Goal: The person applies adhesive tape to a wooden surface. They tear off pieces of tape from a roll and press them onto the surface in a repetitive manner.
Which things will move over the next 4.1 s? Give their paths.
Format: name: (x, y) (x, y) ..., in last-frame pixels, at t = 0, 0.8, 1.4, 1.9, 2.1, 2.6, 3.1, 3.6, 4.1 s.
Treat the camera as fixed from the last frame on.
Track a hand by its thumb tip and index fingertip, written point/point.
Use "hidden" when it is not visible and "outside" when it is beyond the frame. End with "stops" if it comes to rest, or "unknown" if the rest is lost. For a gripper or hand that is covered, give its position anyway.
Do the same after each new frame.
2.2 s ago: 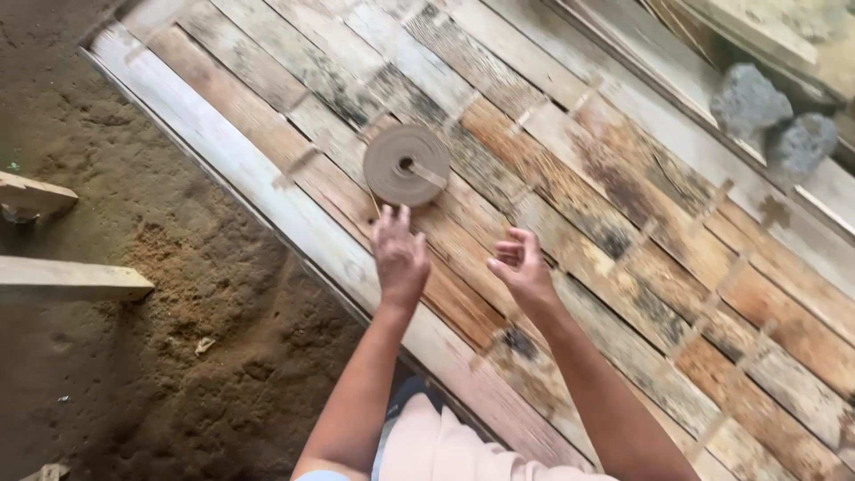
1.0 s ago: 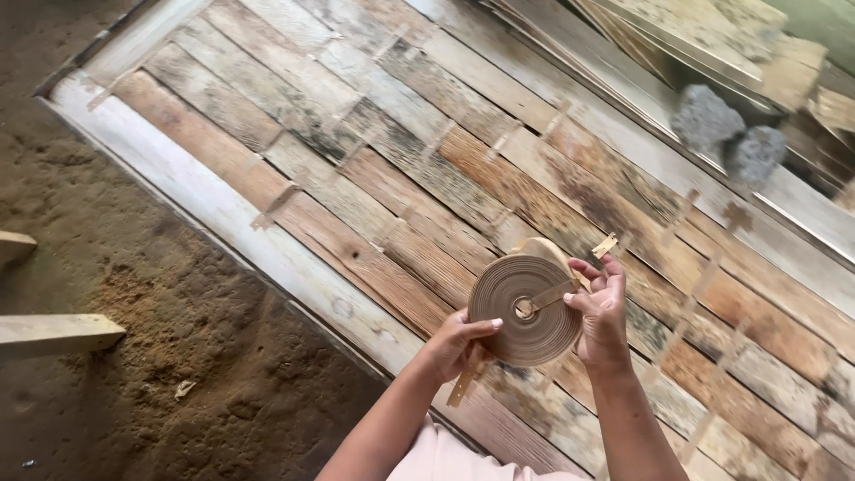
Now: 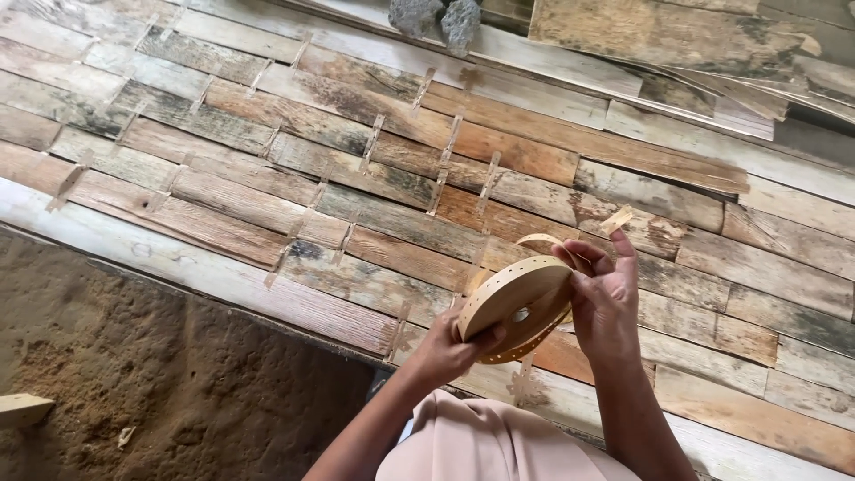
roll of brown paper tape: (517, 310) (536, 267) (591, 335) (576, 353) (555, 333) (526, 256) (484, 278) (457, 241) (376, 203)
long strip of perforated brown tape: hidden hidden hidden hidden hidden hidden (700, 296) (600, 268) (689, 314)
left hand: (511, 340)/(507, 327) (500, 258)/(515, 256) (561, 322)/(576, 322) (532, 318)/(556, 322) (495, 282)/(544, 297) (523, 281)/(507, 228) (448, 268)/(476, 255) (380, 223)/(440, 213) (316, 208)/(345, 173)
right hand: (574, 275)/(615, 228) (643, 409)/(648, 410) (614, 443)/(610, 456) (654, 377)/(682, 344) (612, 345)/(606, 323) (518, 313)/(545, 310) (785, 300)/(798, 287) (601, 312)/(578, 281) (712, 307)/(747, 269)

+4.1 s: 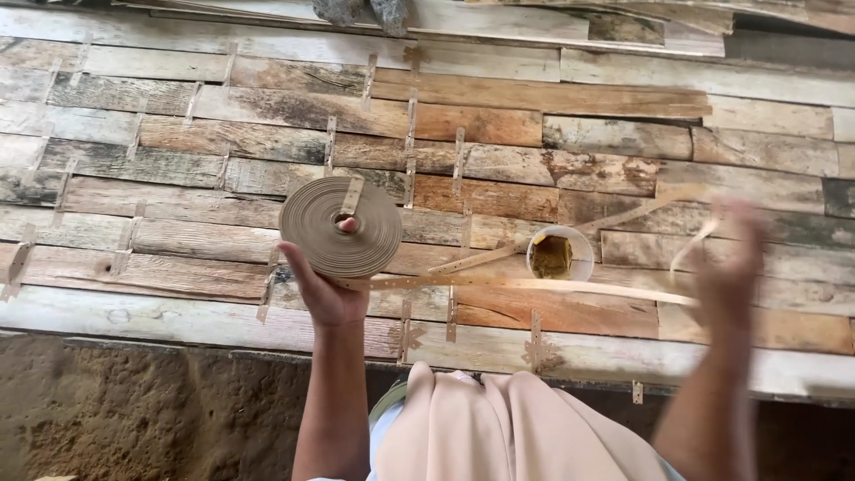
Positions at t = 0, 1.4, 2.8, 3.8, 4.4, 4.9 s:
roll of brown paper tape: (342, 226) (378, 241) (206, 269) (206, 269) (206, 269) hidden
long strip of perforated brown tape: (675, 261) (648, 291) (627, 219) (749, 256) (696, 200) (650, 175)
left hand: (279, 249)/(302, 199) (347, 257)/(351, 228) (554, 284)/(559, 307) (601, 213)/(621, 246) (700, 114)/(720, 85) (548, 90)/(557, 65)
right hand: (695, 250)/(722, 206) (423, 314)/(424, 324) (639, 212)/(667, 199) (586, 292)/(552, 252) outside (597, 45)/(595, 45)

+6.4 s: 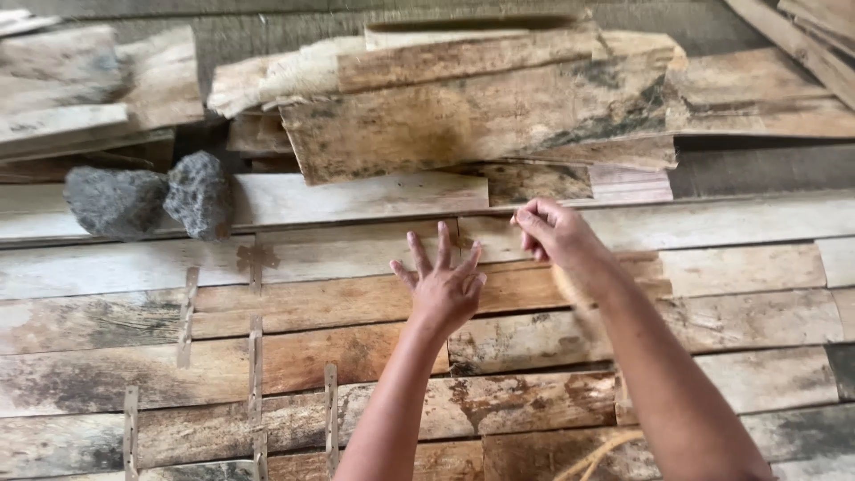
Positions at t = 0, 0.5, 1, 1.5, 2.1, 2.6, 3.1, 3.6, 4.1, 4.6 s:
long strip of perforated brown tape: (594, 448) (540, 367) (452, 256) (517, 381) (531, 456) (504, 381) (482, 383) (476, 394) outside outside
left hand: (484, 279)/(480, 251) (447, 271)/(474, 274) (427, 292)/(437, 276) (431, 270)/(432, 282) (428, 269)/(431, 278) (433, 282)/(432, 277) (450, 289)/(446, 285) (443, 281)/(443, 278) (432, 376)/(462, 350) outside
right hand: (520, 221)/(516, 236) (490, 215)/(493, 217) (467, 235)/(472, 234) (465, 236)/(476, 237) (450, 248)/(469, 237) (458, 256)/(473, 231) (457, 263)/(447, 236) (463, 251)/(456, 225) (456, 366)/(460, 353) outside

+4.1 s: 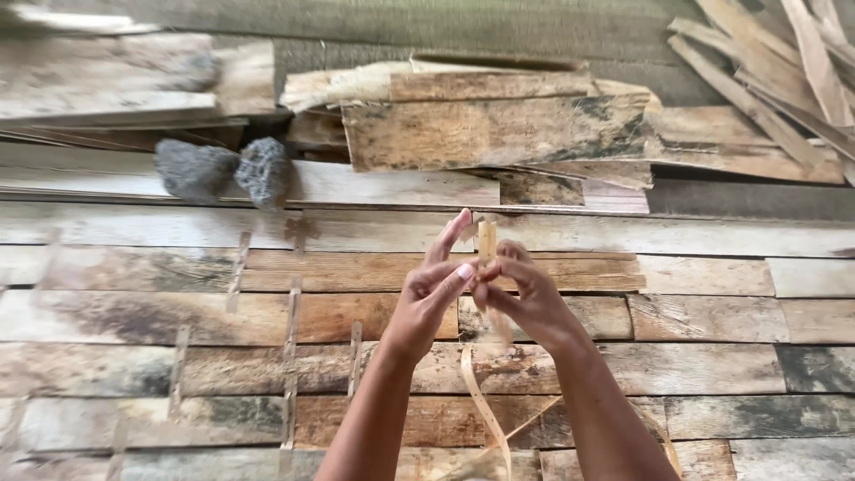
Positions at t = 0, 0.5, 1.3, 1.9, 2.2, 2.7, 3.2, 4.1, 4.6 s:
long strip of perforated brown tape: (484, 401) outside outside outside outside outside (511, 403) (492, 362) (489, 361)
left hand: (471, 272)/(492, 258) outside outside outside outside (403, 375)/(405, 335) (474, 234)/(476, 228) (464, 227)/(465, 219) (473, 236)/(475, 223)
right hand: (477, 298)/(481, 289) outside outside outside outside (485, 411)/(481, 421) (486, 286)/(476, 296) (472, 259)/(465, 276) (473, 268)/(463, 283)

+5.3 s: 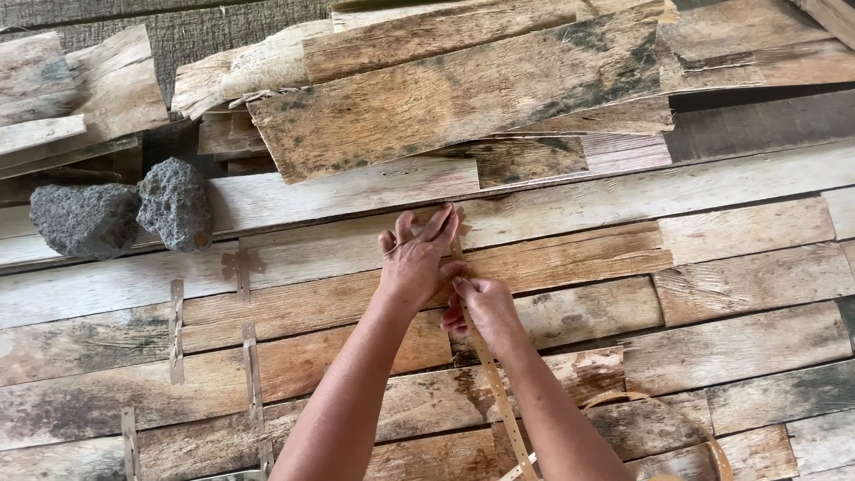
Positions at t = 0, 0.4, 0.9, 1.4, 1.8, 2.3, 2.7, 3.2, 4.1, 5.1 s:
long strip of perforated brown tape: (500, 397) (504, 396) (537, 309) (543, 446) (547, 436) outside outside outside outside outside
left hand: (465, 266)/(454, 218) (465, 270)/(455, 217) (455, 269)/(443, 205) (465, 280)/(436, 205) (451, 251)/(452, 220) (506, 453)/(501, 436) outside outside outside (442, 305)/(440, 299)
right hand: (454, 280)/(448, 302) (455, 285)/(450, 308) (453, 222)/(502, 213) (434, 213)/(499, 182) (466, 273)/(489, 249) outside outside outside outside (452, 383)/(451, 387)

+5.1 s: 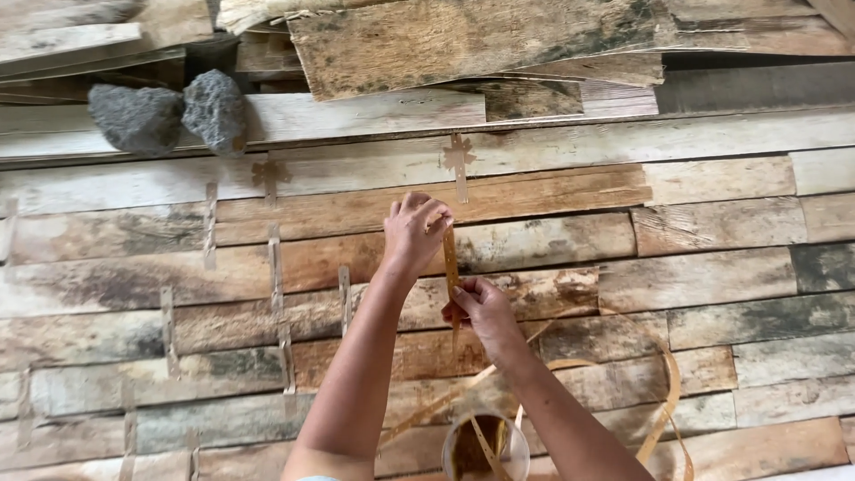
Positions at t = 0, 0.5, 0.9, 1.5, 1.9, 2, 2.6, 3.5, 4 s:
long strip of perforated brown tape: (534, 374) (507, 361) (505, 360) (503, 371) (504, 377) (506, 381) (501, 373) (503, 347) (489, 358)
left hand: (447, 222)/(446, 216) (449, 216)/(448, 211) (445, 212)/(449, 210) (454, 241)/(455, 215) (459, 259)/(455, 216) (460, 263)/(454, 216) (459, 279)/(458, 236) (453, 297)/(446, 224) (456, 299)/(440, 218)
right hand: (451, 286)/(451, 292) (449, 276)/(449, 288) (448, 276)/(449, 289) (446, 280)/(448, 289) (448, 286)/(449, 298) (448, 287)/(448, 300) (450, 292)/(450, 304) (490, 235)/(484, 245) (439, 218)/(484, 203)

